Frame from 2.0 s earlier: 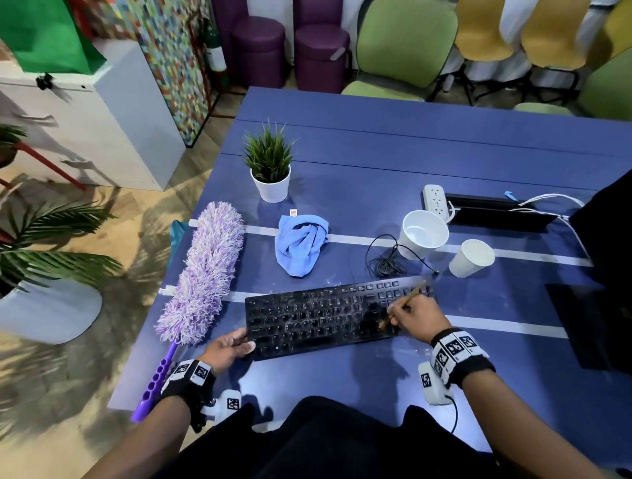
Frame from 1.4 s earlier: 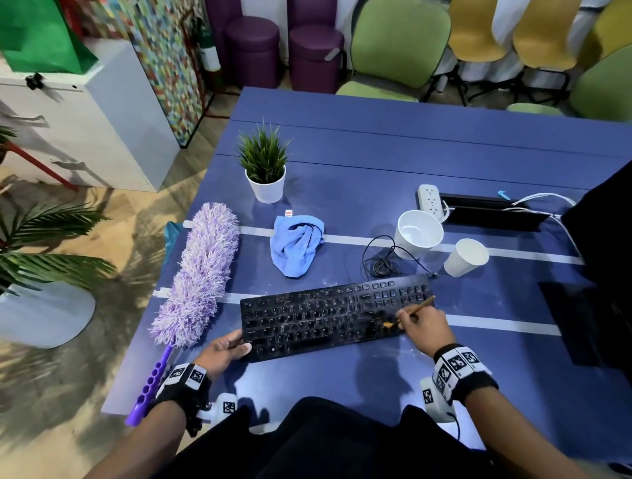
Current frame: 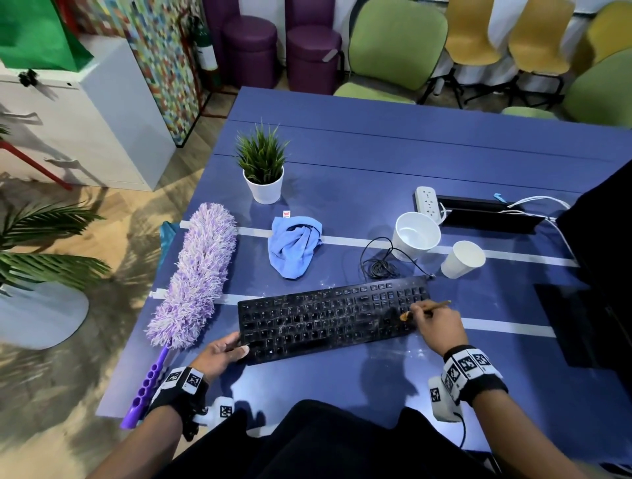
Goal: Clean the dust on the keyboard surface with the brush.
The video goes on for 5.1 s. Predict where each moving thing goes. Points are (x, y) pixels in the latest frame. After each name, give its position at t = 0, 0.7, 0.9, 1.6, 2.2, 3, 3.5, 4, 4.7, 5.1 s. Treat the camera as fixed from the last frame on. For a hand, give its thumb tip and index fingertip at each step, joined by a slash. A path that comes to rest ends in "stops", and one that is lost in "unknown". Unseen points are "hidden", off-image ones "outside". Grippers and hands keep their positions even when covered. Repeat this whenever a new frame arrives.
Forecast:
wooden paintbrush: (426, 310) (399, 315) (400, 309) (370, 304) (347, 307) (306, 309) (265, 317) (326, 305) (388, 300) (352, 312)
right hand: (415, 308)/(413, 315) (387, 312)/(385, 321) (388, 308)/(386, 318) (362, 299)/(362, 317) (337, 305)/(334, 321) (293, 310)/(291, 323) (253, 319)/(254, 327) (318, 305)/(320, 322) (384, 302)/(386, 315) (347, 311)/(354, 328)

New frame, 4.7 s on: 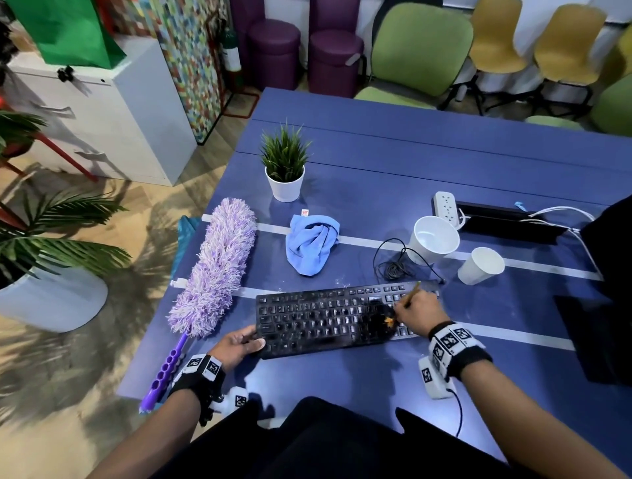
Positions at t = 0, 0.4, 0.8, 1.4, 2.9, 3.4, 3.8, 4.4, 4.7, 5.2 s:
wooden paintbrush: (405, 301) (368, 311) (360, 316) (330, 318) (336, 297) (322, 301) (412, 284) (357, 286) (361, 282) (314, 281)
left hand: (265, 344)/(270, 330) (265, 343)/(270, 328) (270, 343)/(271, 328) (268, 357)/(269, 331) stops
right hand: (400, 304)/(402, 316) (362, 310)/(369, 327) (352, 315)/(353, 329) (318, 319)/(319, 334) (327, 293)/(326, 302) (314, 298)/(310, 304) (401, 277)/(399, 293) (346, 283)/(344, 297) (351, 278)/(347, 292) (309, 282)/(308, 298)

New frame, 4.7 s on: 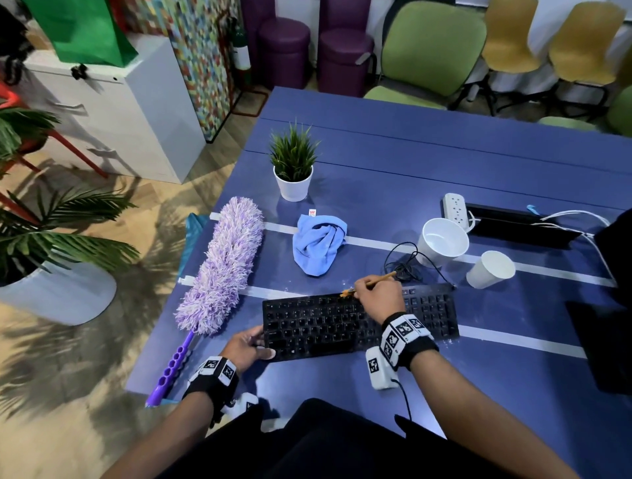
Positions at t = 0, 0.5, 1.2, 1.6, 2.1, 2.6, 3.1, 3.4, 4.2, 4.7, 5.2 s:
wooden paintbrush: (368, 283) (321, 281) (295, 303) (279, 324) (343, 301) (320, 309) (290, 319) (331, 314) (410, 312) (419, 301) (419, 324)
left hand: (273, 356)/(276, 328) (274, 355)/(277, 327) (271, 360)/(278, 335) (272, 356)/(277, 334) (273, 359)/(280, 333) (274, 359)/(279, 331) (273, 358)/(279, 338) (273, 359)/(278, 334) (275, 358)/(278, 333) (268, 356)/(272, 331) (265, 342)/(266, 319)
right hand: (358, 280)/(354, 293) (316, 283)/(314, 299) (289, 303)/(288, 314) (272, 325)/(272, 331) (335, 303)/(335, 318) (314, 308)/(315, 322) (280, 324)/(279, 328) (323, 313)/(326, 328) (405, 308)/(404, 320) (411, 297)/(408, 305) (404, 317)/(401, 322)

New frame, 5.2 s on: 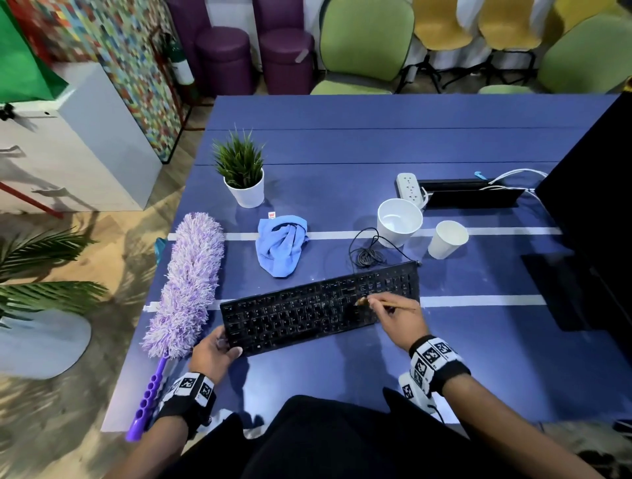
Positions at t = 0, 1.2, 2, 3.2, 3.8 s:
wooden paintbrush: (384, 303) (403, 301) (419, 293) (422, 304) (406, 289)
right hand: (370, 300)/(368, 305) (395, 294)/(391, 303) (408, 291)/(404, 291) (413, 300)/(408, 300) (392, 281)/(387, 282)

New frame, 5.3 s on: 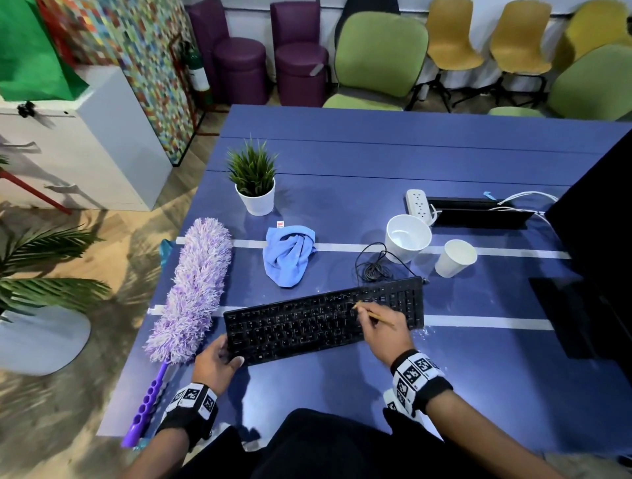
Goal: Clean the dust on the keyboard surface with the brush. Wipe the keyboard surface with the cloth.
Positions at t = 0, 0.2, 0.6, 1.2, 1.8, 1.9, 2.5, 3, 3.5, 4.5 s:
wooden paintbrush: (374, 315) (370, 314) (380, 312) (353, 310) (340, 317) (327, 318) (310, 308) (453, 341) (461, 332) (449, 327)
blue cloth: (288, 255) (288, 255) (288, 255) (288, 255) (288, 255) (288, 255) (288, 255) (288, 255) (288, 255) (344, 296)
left hand: (242, 361)/(239, 338) (242, 361)/(240, 337) (241, 360)/(241, 333) (243, 358)/(240, 331) (242, 356)/(240, 331) (242, 357)/(240, 331) (238, 362)/(238, 335) (234, 367)/(237, 336) (248, 313)/(238, 302) (330, 278)/(333, 279)
right hand: (362, 310)/(357, 308) (362, 310)/(355, 308) (370, 302)/(368, 304) (343, 308)/(337, 306) (330, 313)/(323, 311) (316, 316)/(310, 314) (295, 309)/(288, 304) (459, 349)/(442, 326) (471, 355)/(458, 323) (341, 312)/(346, 271)

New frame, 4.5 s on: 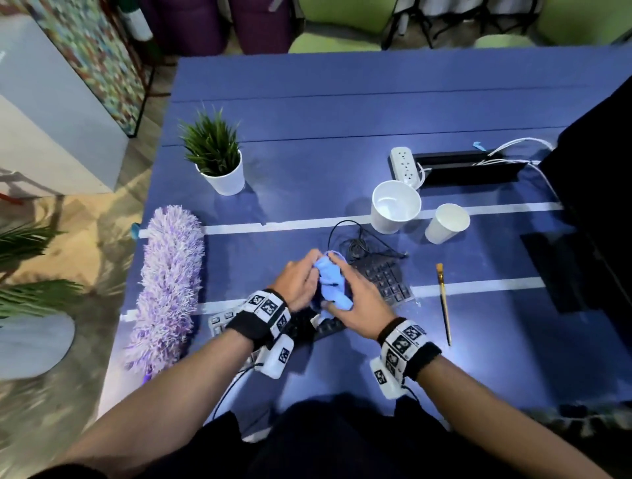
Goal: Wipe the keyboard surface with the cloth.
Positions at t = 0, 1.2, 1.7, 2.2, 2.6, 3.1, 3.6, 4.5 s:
blue cloth: (332, 281) hidden (367, 275) (383, 284) (374, 294) (350, 278) (398, 301) (333, 300)
left hand: (315, 269)/(318, 268) (284, 357)/(271, 302) (283, 356)/(271, 301) (280, 358)/(270, 302) (279, 359)/(271, 302) (279, 359)/(271, 303) (280, 358)/(271, 302) (234, 383)/(214, 314)

